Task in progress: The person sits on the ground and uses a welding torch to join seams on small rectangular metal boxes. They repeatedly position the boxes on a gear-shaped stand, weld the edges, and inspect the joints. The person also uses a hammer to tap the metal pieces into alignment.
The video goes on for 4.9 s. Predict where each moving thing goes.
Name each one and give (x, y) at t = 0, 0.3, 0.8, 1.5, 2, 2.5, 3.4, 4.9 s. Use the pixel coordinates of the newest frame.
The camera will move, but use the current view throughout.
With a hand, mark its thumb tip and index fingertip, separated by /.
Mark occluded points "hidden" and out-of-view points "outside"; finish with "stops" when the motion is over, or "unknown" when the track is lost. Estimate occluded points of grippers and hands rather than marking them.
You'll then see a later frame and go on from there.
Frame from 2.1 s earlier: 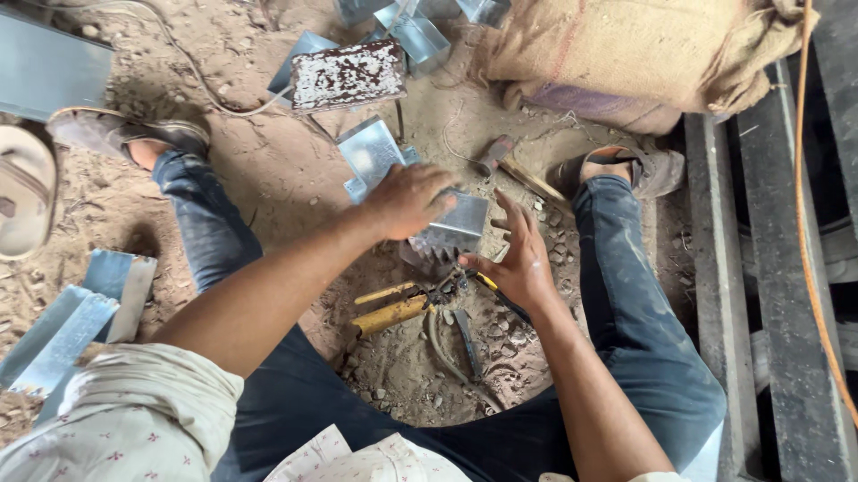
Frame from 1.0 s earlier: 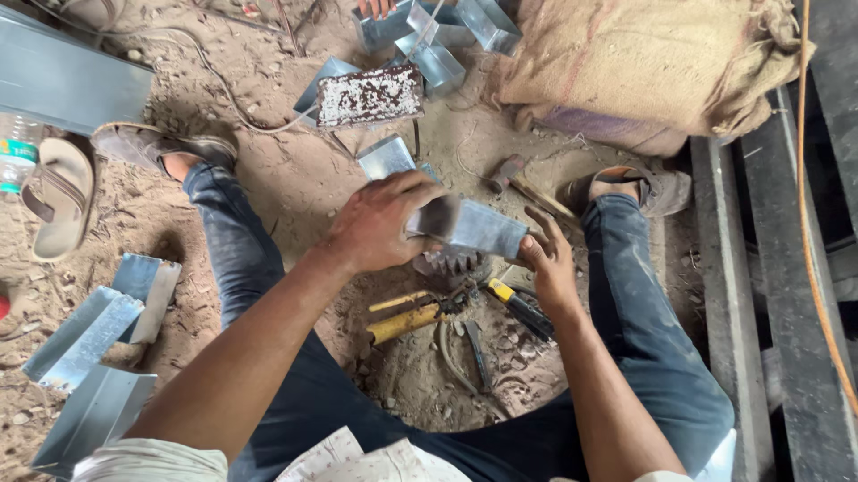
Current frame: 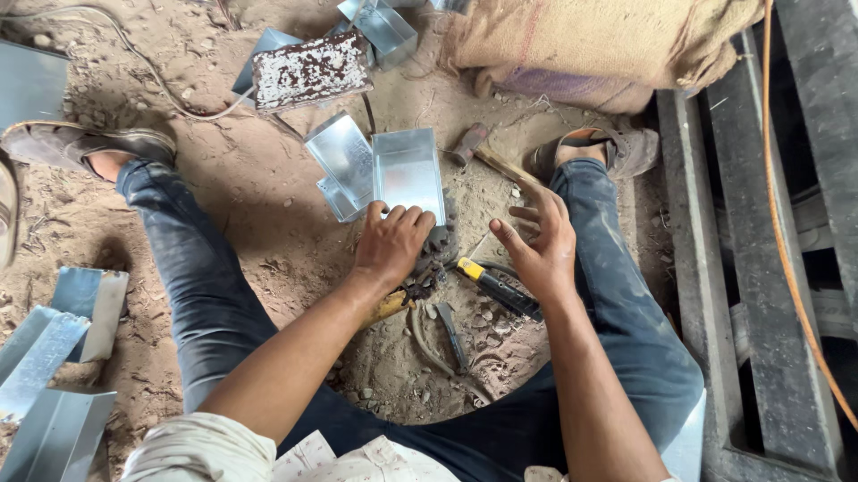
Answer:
rectangular sheet metal box: (409, 178) (406, 188) (403, 203) (382, 216) (365, 232) (367, 230) (372, 206) (366, 228)
flat steel chisel: (452, 335) (452, 335) (452, 335) (452, 335) (435, 335) (432, 322) (460, 196) (526, 181)
left hand: (411, 226)/(422, 219) (429, 258)/(421, 240) (405, 160)/(391, 159) (333, 182)/(324, 163) (314, 218)/(295, 186) (314, 202)/(310, 186) (322, 168)/(314, 146) (309, 184)/(313, 169)
right hand: (492, 221)/(522, 178) (497, 216)/(522, 180) (516, 213)/(539, 183) (531, 205)/(553, 182) (440, 348)/(452, 331) (438, 358)/(446, 341) (487, 241)/(488, 221) (536, 204)/(522, 210)

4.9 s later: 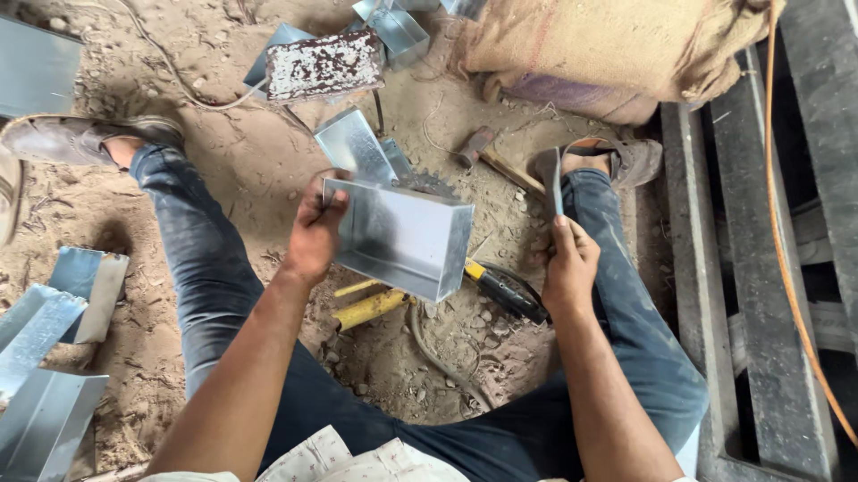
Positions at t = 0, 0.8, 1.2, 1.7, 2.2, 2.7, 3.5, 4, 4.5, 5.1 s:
rectangular sheet metal box: (397, 237) (413, 202) (410, 196) (416, 197) (413, 215) (429, 210) (430, 195) (428, 191) (425, 202) (425, 203)
flat steel chisel: (556, 198) (519, 227) (517, 192) (580, 191) (563, 201) (505, 208) (460, 247) (429, 322) (419, 375) (419, 375)
yellow and black welding electrode holder: (504, 291) (504, 291) (504, 291) (504, 291) (504, 291) (504, 291) (504, 291) (504, 291) (498, 287) (537, 238)
left hand: (345, 193)/(349, 179) (366, 166)/(355, 143) (364, 159)/(351, 134) (364, 176)/(358, 155) (374, 217)/(365, 177) (422, 209)/(434, 173) (423, 171)/(421, 171) (419, 175)/(422, 169) (421, 179)/(426, 173) (406, 186)/(421, 176)
right hand: (561, 219)/(546, 224) (519, 241)/(522, 221) (528, 227)/(518, 226) (574, 215)/(553, 210) (555, 223)/(536, 222) (508, 240)/(504, 246) (453, 268)/(461, 279) (448, 336)/(453, 339) (497, 313)/(519, 289) (530, 268)/(536, 258)

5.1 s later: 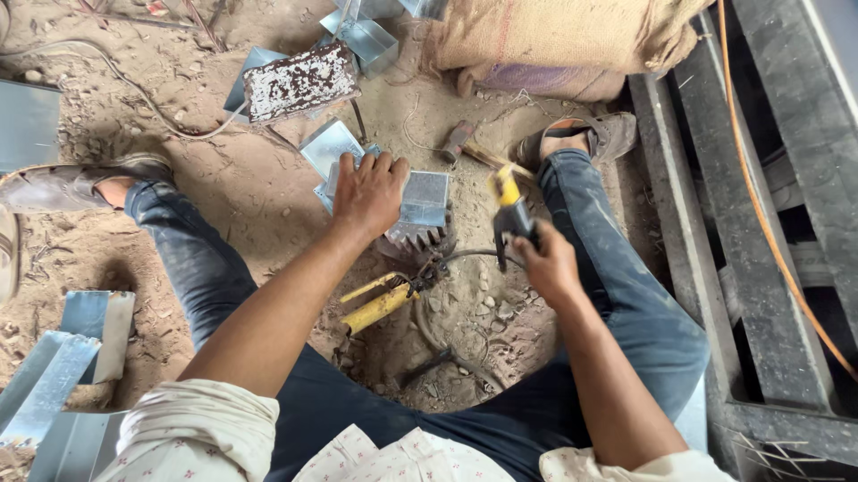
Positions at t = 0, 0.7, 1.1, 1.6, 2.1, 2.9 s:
yellow and black welding electrode holder: (513, 212) (576, 235) (570, 236) (529, 248) (525, 230) (519, 224)
left hand: (384, 184)/(396, 172) (403, 211)/(400, 161) (393, 205)/(395, 159) (399, 206)/(400, 163) (399, 212)/(401, 167) (401, 213)/(400, 169)
right hand: (515, 243)/(520, 233) (528, 249)/(549, 235) (526, 252)/(543, 236) (492, 272)/(511, 260) stops

